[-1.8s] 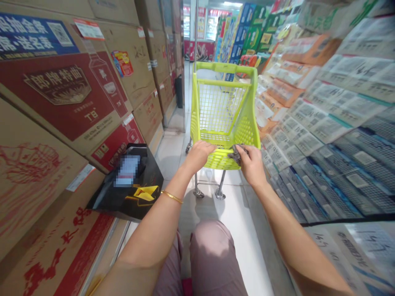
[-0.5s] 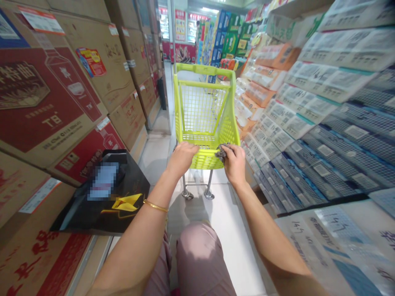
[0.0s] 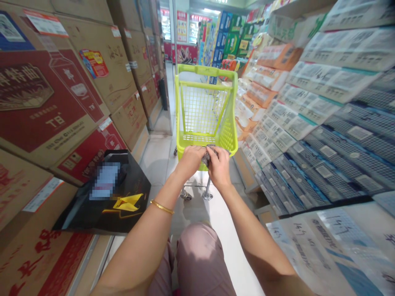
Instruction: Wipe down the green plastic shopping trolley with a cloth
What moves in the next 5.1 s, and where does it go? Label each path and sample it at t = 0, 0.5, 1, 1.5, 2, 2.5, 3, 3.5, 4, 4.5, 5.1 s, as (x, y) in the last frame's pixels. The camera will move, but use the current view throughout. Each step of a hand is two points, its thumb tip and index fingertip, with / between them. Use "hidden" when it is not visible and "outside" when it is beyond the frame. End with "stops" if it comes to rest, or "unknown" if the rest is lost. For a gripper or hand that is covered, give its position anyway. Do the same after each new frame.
green plastic shopping trolley: (206, 119) (206, 119) (205, 119) (207, 121) (207, 121) (208, 121) (213, 119) (216, 121) (214, 119) stops
grey cloth: (209, 155) (225, 152) (207, 154) (224, 156) (208, 155) (213, 154) (215, 150) (210, 164) (208, 154) (206, 162) (199, 157)
left hand: (203, 155)/(207, 155) (204, 154)/(208, 155) (201, 153)/(206, 155) (197, 158)/(203, 152) (195, 167)/(201, 162) (197, 165)/(201, 160) (204, 164)/(204, 161) (201, 162)/(204, 157) (200, 161)/(201, 159) (197, 161)/(200, 156) (194, 159)/(195, 159)
right hand: (210, 158)/(204, 147) (229, 157)/(223, 148) (210, 157)/(205, 149) (227, 156)/(220, 149) (213, 157)/(205, 148) (216, 157)/(211, 147) (213, 159)/(209, 153) (205, 169)/(201, 168) (208, 156)/(204, 152) (201, 169)/(198, 167) (198, 163)/(194, 157)

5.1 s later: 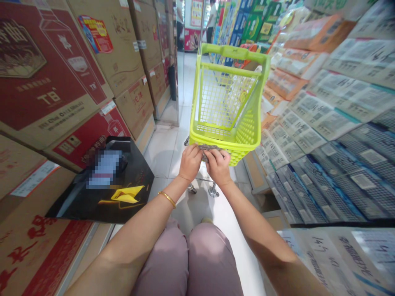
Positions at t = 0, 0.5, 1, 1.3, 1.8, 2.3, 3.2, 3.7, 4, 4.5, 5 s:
grey cloth: (209, 150) (208, 157) (203, 149) (205, 157) (208, 148) (213, 148) (218, 142) (216, 153) (214, 157) (217, 144) (216, 157)
left hand: (203, 153)/(204, 153) (202, 152)/(204, 148) (199, 151)/(201, 149) (199, 151)/(202, 148) (198, 152)/(197, 145) (207, 155)/(208, 151) (208, 150)/(210, 149) stops
right hand: (207, 158)/(203, 151) (205, 163)/(201, 161) (204, 153)/(200, 147) (204, 164)/(200, 161) (213, 154)/(209, 150) (210, 159)/(212, 148) (221, 148)/(217, 144) (213, 160)/(209, 157) (214, 161)/(210, 158) (219, 151)/(215, 146) (214, 161)/(210, 159)

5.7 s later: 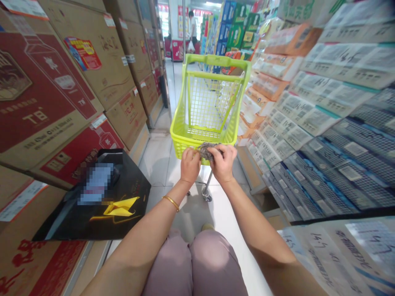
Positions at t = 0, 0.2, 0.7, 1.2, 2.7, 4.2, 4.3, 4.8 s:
grey cloth: (207, 151) (205, 151) (207, 167) (210, 150) (220, 153) (207, 170) (207, 168) (206, 156)
left hand: (199, 156)/(202, 158) (199, 156)/(201, 159) (199, 155)/(203, 154) (199, 157)/(202, 155) (215, 158)/(216, 157) (200, 158)/(205, 156) (200, 158)/(205, 156) (198, 160)/(202, 162)
right hand: (210, 152)/(205, 149) (208, 156)/(202, 154) (208, 170)/(203, 168) (213, 154)/(208, 150) (221, 159)/(219, 155) (206, 172)/(203, 169) (207, 172)/(204, 169) (210, 162)/(207, 158)

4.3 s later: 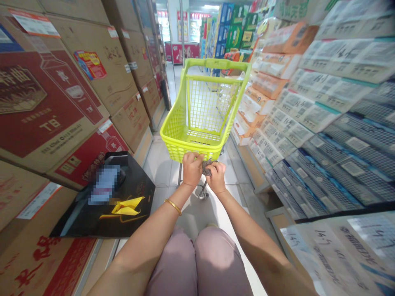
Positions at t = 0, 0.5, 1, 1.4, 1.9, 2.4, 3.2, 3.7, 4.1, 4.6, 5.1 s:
green plastic shopping trolley: (204, 114) (204, 114) (203, 114) (203, 115) (204, 114) (207, 112) (222, 117) (226, 114) (231, 116) (234, 117) (231, 120)
grey cloth: (207, 168) (206, 156) (210, 161) (216, 147) (213, 145) (192, 152) (198, 158) (223, 140) (209, 149) (223, 144) (200, 151)
left hand: (200, 158)/(205, 156) (199, 160)/(202, 162) (199, 160)/(204, 159) (200, 159)/(203, 160) (205, 150)/(208, 142) (188, 153)/(194, 150) (196, 159)/(202, 159) (204, 155)/(206, 160) (211, 160)/(214, 160) (206, 161)/(210, 165) (199, 162)/(204, 166)
right hand: (208, 171)/(204, 169) (210, 162)/(207, 158) (213, 165)/(210, 161) (217, 152)/(214, 145) (210, 144)/(210, 146) (190, 152)/(191, 153) (202, 166)/(194, 155) (226, 145)/(223, 139) (211, 157)/(206, 151) (224, 149)/(221, 145) (203, 158)/(202, 153)

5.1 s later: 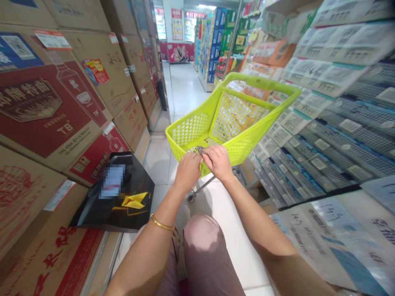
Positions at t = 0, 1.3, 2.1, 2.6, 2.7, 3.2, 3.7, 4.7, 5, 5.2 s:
green plastic shopping trolley: (224, 126) (220, 131) (209, 131) (210, 131) (213, 130) (225, 131) (235, 135) (240, 137) stops
grey cloth: (199, 151) (192, 159) (183, 157) (190, 151) (190, 151) (190, 148) (187, 149) (200, 148) (206, 146) (186, 149)
left hand: (199, 160)/(203, 164) (181, 164)/(187, 168) (178, 162)/(187, 164) (174, 162)/(183, 161) (175, 162)/(183, 160) (174, 157)/(183, 156) (179, 153)/(186, 154) (183, 154)/(189, 153) (184, 154)/(191, 154) (182, 155)/(189, 160)
right hand: (202, 157)/(200, 153) (193, 172)/(189, 153) (183, 167)/(180, 154) (190, 158)/(188, 149) (190, 158)/(187, 149) (188, 155)/(187, 145) (192, 157)/(185, 147) (204, 157)/(197, 145) (205, 155)/(201, 142) (187, 159)/(183, 144)

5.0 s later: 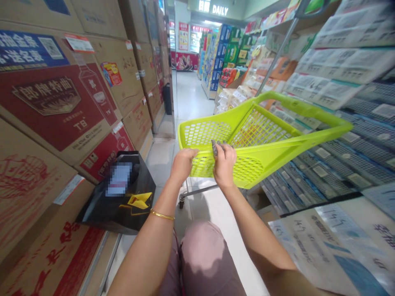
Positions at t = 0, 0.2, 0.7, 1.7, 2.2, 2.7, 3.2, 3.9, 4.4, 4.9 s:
grey cloth: (215, 148) (197, 150) (219, 148) (221, 146) (208, 145) (207, 147) (203, 167) (205, 151) (206, 162) (207, 154)
left hand: (193, 155)/(200, 155) (192, 156)/(198, 160) (195, 154)/(200, 153) (196, 151)/(200, 150) (194, 149)/(200, 150) (195, 154)/(199, 145) (194, 161)/(195, 150) (194, 160)/(196, 154) stops
right hand: (215, 156)/(211, 144) (197, 159)/(193, 145) (221, 158)/(215, 145) (220, 157)/(216, 143) (209, 158)/(203, 148) (204, 158)/(199, 150) (202, 174)/(194, 168) (203, 160)/(199, 152) (203, 169)/(197, 164) (205, 160)/(202, 154)

